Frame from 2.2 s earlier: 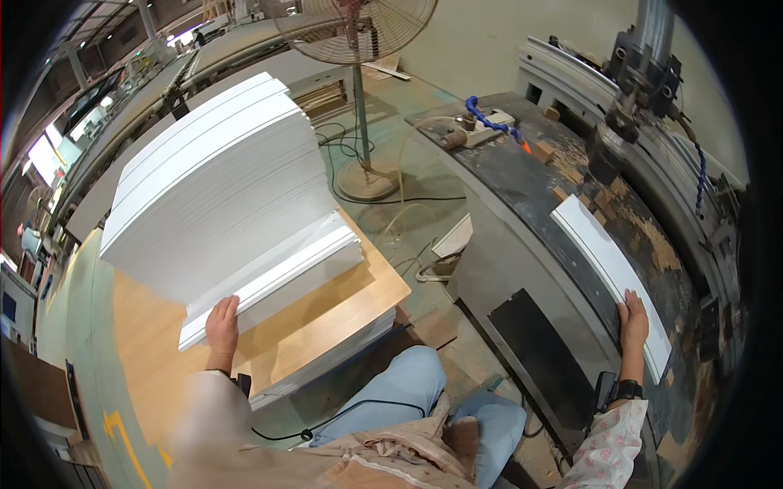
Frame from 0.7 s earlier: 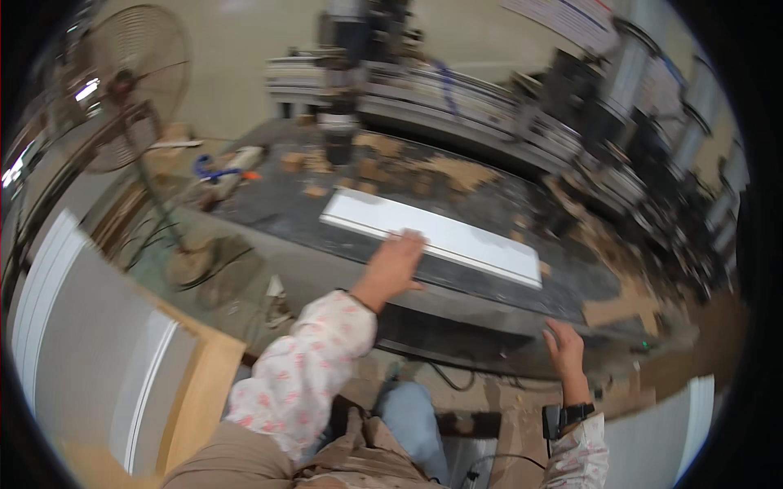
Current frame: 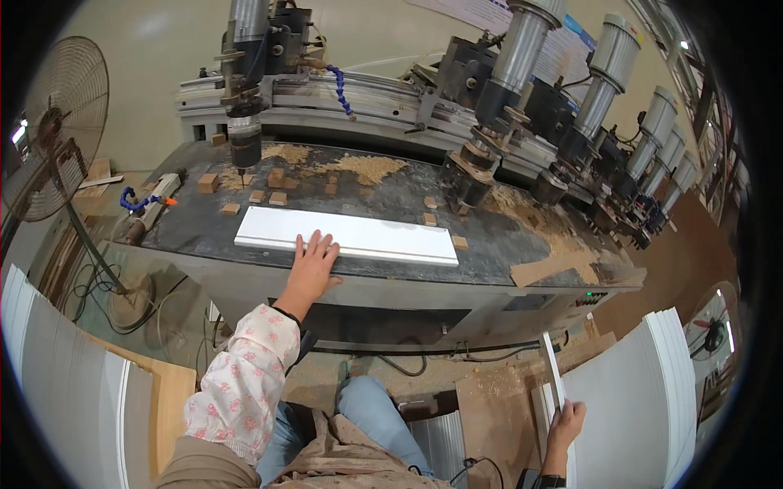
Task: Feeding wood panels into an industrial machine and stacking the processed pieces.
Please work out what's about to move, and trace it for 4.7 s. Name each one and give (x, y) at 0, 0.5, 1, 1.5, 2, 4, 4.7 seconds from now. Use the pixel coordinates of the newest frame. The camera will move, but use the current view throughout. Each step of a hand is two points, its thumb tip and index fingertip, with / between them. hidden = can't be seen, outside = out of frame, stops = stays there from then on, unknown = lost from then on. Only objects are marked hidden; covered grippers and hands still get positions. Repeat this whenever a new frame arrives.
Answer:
white grooved wood panel: (347, 236) (252, 361) (110, 426) (100, 433) (107, 417) stops
white grooved wood panel: (559, 397) (372, 269) (320, 233) (311, 231) (326, 229) (285, 305) (121, 445)
white grooved wood panel: hidden hidden hidden hidden hidden (484, 314) (338, 224)
left hand: (339, 282)/(336, 246) (224, 374)/(232, 358) outside/(119, 474) (131, 471)/(116, 455) (138, 458)/(117, 440) (264, 316)/(276, 300) outside/(123, 478)
right hand: (563, 414)/(567, 399) (375, 263)/(366, 249) (340, 248)/(337, 229) (337, 236)/(332, 221) (345, 239)/(341, 223) (536, 361)/(532, 346) (365, 245)/(362, 231)

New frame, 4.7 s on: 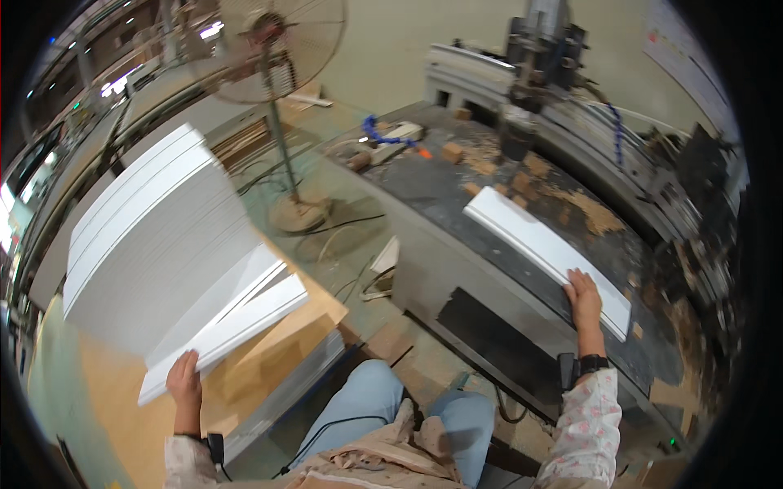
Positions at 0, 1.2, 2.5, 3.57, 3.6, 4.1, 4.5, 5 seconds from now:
white grooved wood panel: (224, 334) (255, 296) (255, 296) (255, 296) (255, 296) hidden hidden hidden
white grooved wood panel: (554, 254) (556, 260) (566, 267) (267, 323) (257, 320) (196, 314) (179, 316) (343, 344)
white grooved wood panel: hidden hidden outside (562, 261) (561, 258) (560, 254) (559, 252) (557, 261)
left hand: (192, 369)/(194, 354) (323, 307)/(322, 282) (514, 290)/(531, 249) (204, 357)/(207, 347) (195, 358)/(198, 347) (206, 357)/(197, 336) (202, 351)/(186, 331) (196, 331)/(186, 310)
right hand: (568, 288)/(572, 273) (552, 280)/(563, 270) outside (562, 289)/(566, 274) (565, 285)/(569, 269) (565, 278)/(569, 263) (562, 278)/(567, 262) (558, 282)/(568, 271)

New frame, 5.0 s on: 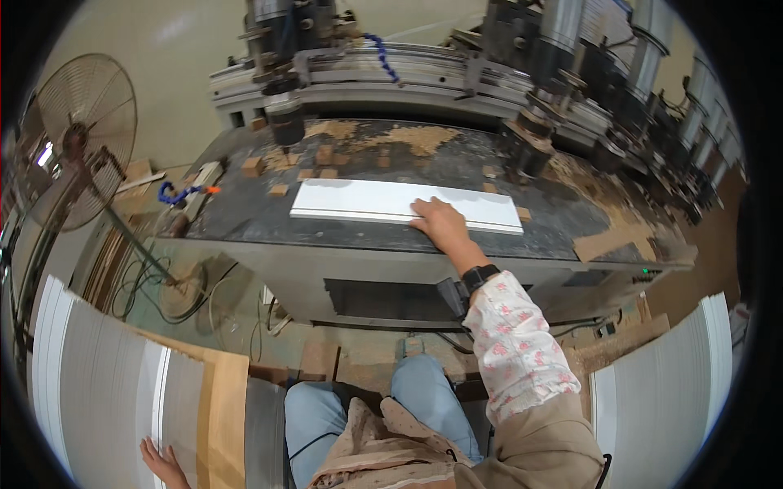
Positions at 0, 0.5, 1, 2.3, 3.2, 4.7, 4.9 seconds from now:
white grooved wood panel: (406, 204) (419, 204) (419, 204) (266, 373) (164, 420) hidden hidden
white grooved wood panel: hidden hidden (581, 445) (420, 223) (403, 199) (433, 204) (433, 204)
left hand: (165, 447)/(146, 434) (313, 296)/(308, 268) (381, 249)/(381, 204) (225, 406)/(227, 395) (184, 458)/(162, 447) (403, 262)/(396, 220) (399, 256)/(399, 217)
right hand: (413, 224)/(417, 208) (564, 315)/(576, 296) (549, 435)/(570, 426) (421, 237)/(410, 223) (410, 215)/(408, 198) (515, 300)/(520, 278) (594, 414)/(603, 401)

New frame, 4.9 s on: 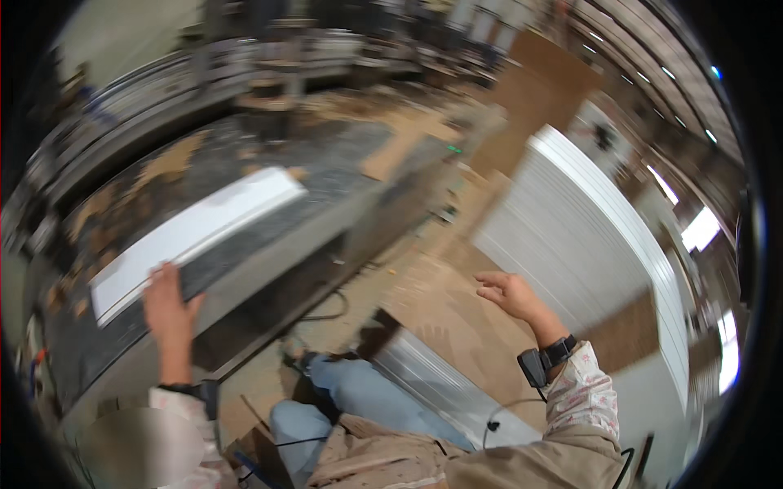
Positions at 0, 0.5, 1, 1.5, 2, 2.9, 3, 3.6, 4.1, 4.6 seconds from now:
tall stack of white panels: (642, 379) (642, 379) (621, 375) (625, 373) (600, 338) (523, 261) (524, 255) (532, 277) stops
tall stack of white panels: hidden (664, 327) (664, 327) (664, 327) (664, 327) (664, 327) (664, 327) (664, 327) (651, 332) (643, 347)
left hand: (196, 299)/(169, 264) (168, 271)/(153, 245) (532, 389)/(523, 384) (549, 388)/(539, 382) (502, 332)/(498, 335) (415, 231)/(407, 235) (419, 230)/(412, 235) (551, 355)/(545, 362) (559, 348)/(549, 351) (564, 388)/(554, 383)
right hand: (479, 293)/(477, 277) (640, 442)/(631, 438) (618, 433)/(612, 426) (616, 427)/(608, 423) (595, 442)/(588, 437) (554, 365)/(546, 359) (557, 357)/(548, 352) (614, 420)/(609, 419) (626, 419)/(621, 413) (634, 374)/(628, 367)

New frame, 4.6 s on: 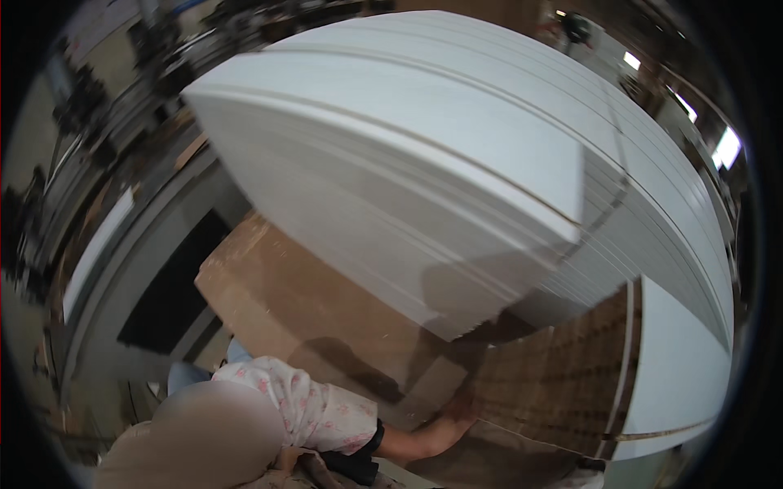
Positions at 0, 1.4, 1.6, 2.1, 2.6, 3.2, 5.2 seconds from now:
tall stack of white panels: (612, 391) (560, 418) (553, 394) (578, 403) (506, 438) (336, 265) (302, 247)
left hand: (475, 407)/(478, 388) (431, 411)/(432, 393) (443, 393)/(439, 383) (441, 389)/(438, 397) (400, 409)/(397, 403) (240, 246)/(271, 251) (375, 388)/(377, 399)
right hand: (646, 376)/(640, 358) (636, 444)/(632, 426) (634, 450)/(630, 432) (621, 438)/(615, 421) (576, 427)/(569, 411) unknown

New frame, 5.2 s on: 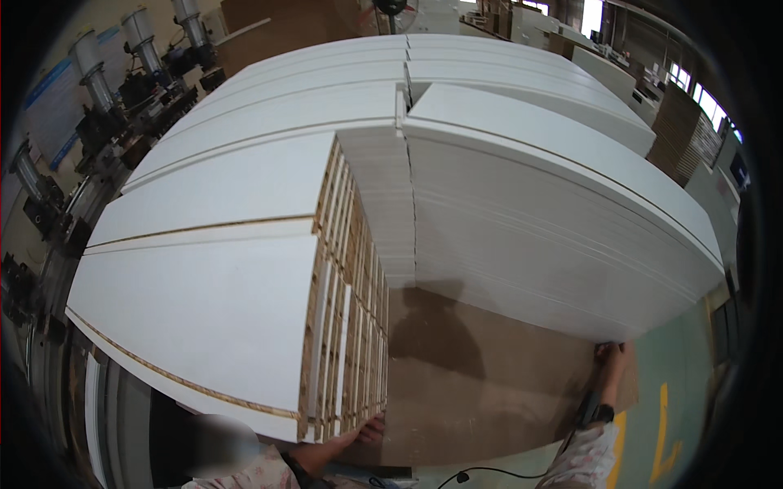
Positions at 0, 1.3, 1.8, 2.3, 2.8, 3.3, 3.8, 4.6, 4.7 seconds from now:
tall stack of white panels: (551, 226) (544, 239) (557, 279) (595, 335) (578, 349) (565, 371) (457, 355) (265, 338) (265, 338)
left hand: (368, 410)/(378, 418) (444, 296)/(422, 276) (455, 403)/(437, 378) (442, 456)/(444, 428) (429, 401)/(438, 374) (404, 433)/(399, 409) (310, 445)/(328, 442) (161, 391)/(180, 378) (161, 391)/(180, 377)
right hand: (611, 339)/(613, 330) (620, 344)/(631, 332) (624, 329)/(630, 313) (633, 327)/(636, 309) (612, 353)/(619, 336) (539, 357)/(539, 338) (487, 398)/(488, 380) (388, 446)/(403, 432) (385, 445)/(402, 431)

